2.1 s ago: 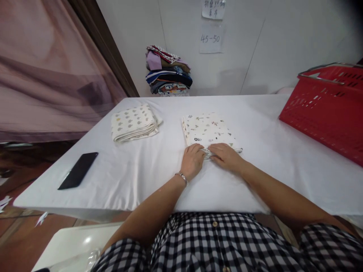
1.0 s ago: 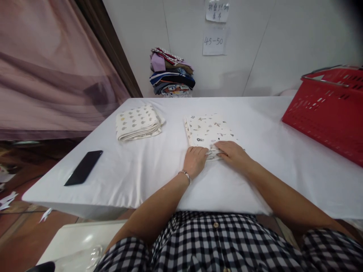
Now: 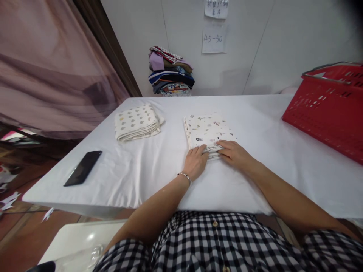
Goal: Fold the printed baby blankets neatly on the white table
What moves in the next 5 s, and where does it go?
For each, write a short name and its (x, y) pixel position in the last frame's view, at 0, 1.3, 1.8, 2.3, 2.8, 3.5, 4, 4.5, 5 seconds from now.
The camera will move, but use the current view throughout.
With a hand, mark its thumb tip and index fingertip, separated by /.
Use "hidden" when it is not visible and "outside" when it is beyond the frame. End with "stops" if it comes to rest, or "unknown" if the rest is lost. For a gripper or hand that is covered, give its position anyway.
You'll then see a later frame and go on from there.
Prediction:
left hand: (206, 156)/(208, 156) (200, 146)/(203, 143) (204, 136)/(204, 133) (203, 135)/(203, 132) (202, 135)/(203, 135) (204, 139)/(204, 136) (208, 157)/(209, 148) (205, 161)/(209, 152) (207, 143)/(206, 135)
right hand: (220, 155)/(218, 156) (218, 156)/(217, 157) (216, 156)/(214, 159) (214, 157)/(213, 159) (205, 157)/(205, 162) (204, 160)/(202, 164) (235, 148)/(229, 145) (231, 157)/(226, 143) (225, 162)/(222, 147)

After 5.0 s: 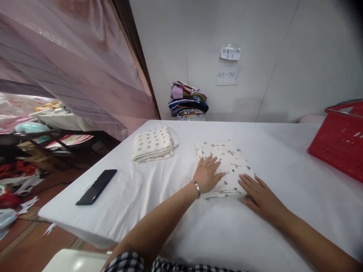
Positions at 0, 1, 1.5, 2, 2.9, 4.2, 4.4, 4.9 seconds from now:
left hand: (222, 175)/(220, 164) (203, 159)/(196, 153) (202, 157)/(195, 149) (207, 158)/(200, 148) (217, 182)/(216, 168) (220, 188)/(216, 172) stops
right hand: (243, 200)/(239, 181) (238, 155)/(241, 148) (236, 152)/(239, 145) (228, 157)/(226, 148) (226, 193)/(220, 174) (209, 154)/(210, 146) (205, 153)/(206, 147) (198, 149)/(198, 144)

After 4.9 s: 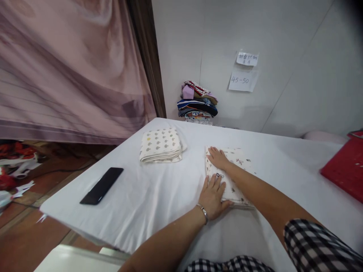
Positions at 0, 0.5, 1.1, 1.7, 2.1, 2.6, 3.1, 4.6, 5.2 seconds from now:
left hand: (233, 203)/(226, 184) (233, 202)/(227, 184) (230, 197)/(229, 191) (227, 179)/(221, 170) (225, 163)/(216, 154) (223, 153)/(214, 146) (221, 155)/(214, 148) unknown
right hand: (208, 155)/(208, 149) (216, 165)/(216, 157) (225, 179)/(223, 169) (235, 173)/(233, 164) (235, 157)/(237, 152) (232, 154)/(234, 148) (234, 159)/(235, 153) (256, 200)/(255, 183) (230, 196)/(225, 181)

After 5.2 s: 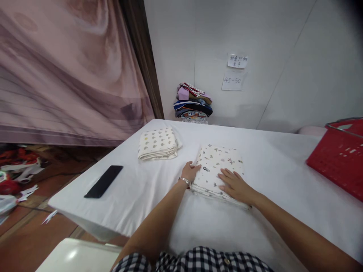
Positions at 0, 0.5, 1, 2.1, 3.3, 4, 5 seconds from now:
white baby blanket with small multicolored animal print: (221, 171) (221, 171) (221, 171) (221, 171) (220, 172) (220, 172) (258, 181)
left hand: (200, 165)/(192, 162) (198, 166)/(194, 162) (198, 166)/(195, 162) (192, 171)/(195, 178) (197, 190)/(196, 179) (193, 186)/(193, 177) (199, 170)/(199, 161)
right hand: (220, 186)/(217, 174) (200, 168)/(200, 159) (197, 156)/(197, 150) (221, 203)/(215, 188) (202, 187)/(199, 181) (208, 190)/(197, 178) (311, 168)/(298, 149)

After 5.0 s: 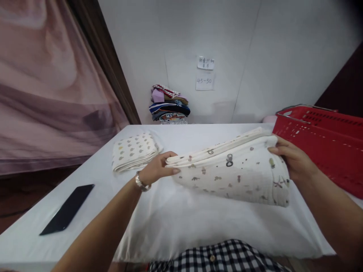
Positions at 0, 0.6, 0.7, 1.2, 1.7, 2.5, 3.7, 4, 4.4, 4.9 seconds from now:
white baby blanket with small multicolored animal print: (233, 168) (212, 182) (212, 183) (212, 183) (212, 182) (208, 180) (207, 177) stops
left hand: (180, 170)/(180, 161) (183, 161)/(181, 157) (185, 161)/(184, 158) (187, 162)/(186, 160) (185, 160)/(185, 161) (180, 157)/(180, 156) unknown
right hand: (267, 149)/(258, 135) (227, 157)/(227, 151) (227, 156)/(226, 152) (228, 153)/(227, 153) (227, 150)/(227, 151) (219, 150)/(218, 147) (206, 173)/(207, 161) (212, 166)/(213, 155) (218, 162)/(218, 154) (213, 168)/(212, 157)

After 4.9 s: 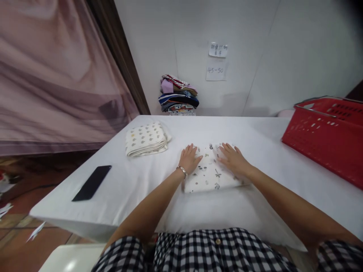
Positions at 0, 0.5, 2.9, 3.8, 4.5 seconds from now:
white baby blanket with small multicolored animal print: (212, 168) (212, 168) (210, 164) (205, 149) (205, 150)
left hand: (201, 156)/(197, 148) (193, 161)/(190, 154) (190, 138)/(186, 131) (181, 165)/(191, 157) (189, 166)/(191, 161)
right hand: (219, 159)/(219, 148) (214, 170)/(213, 160) unknown

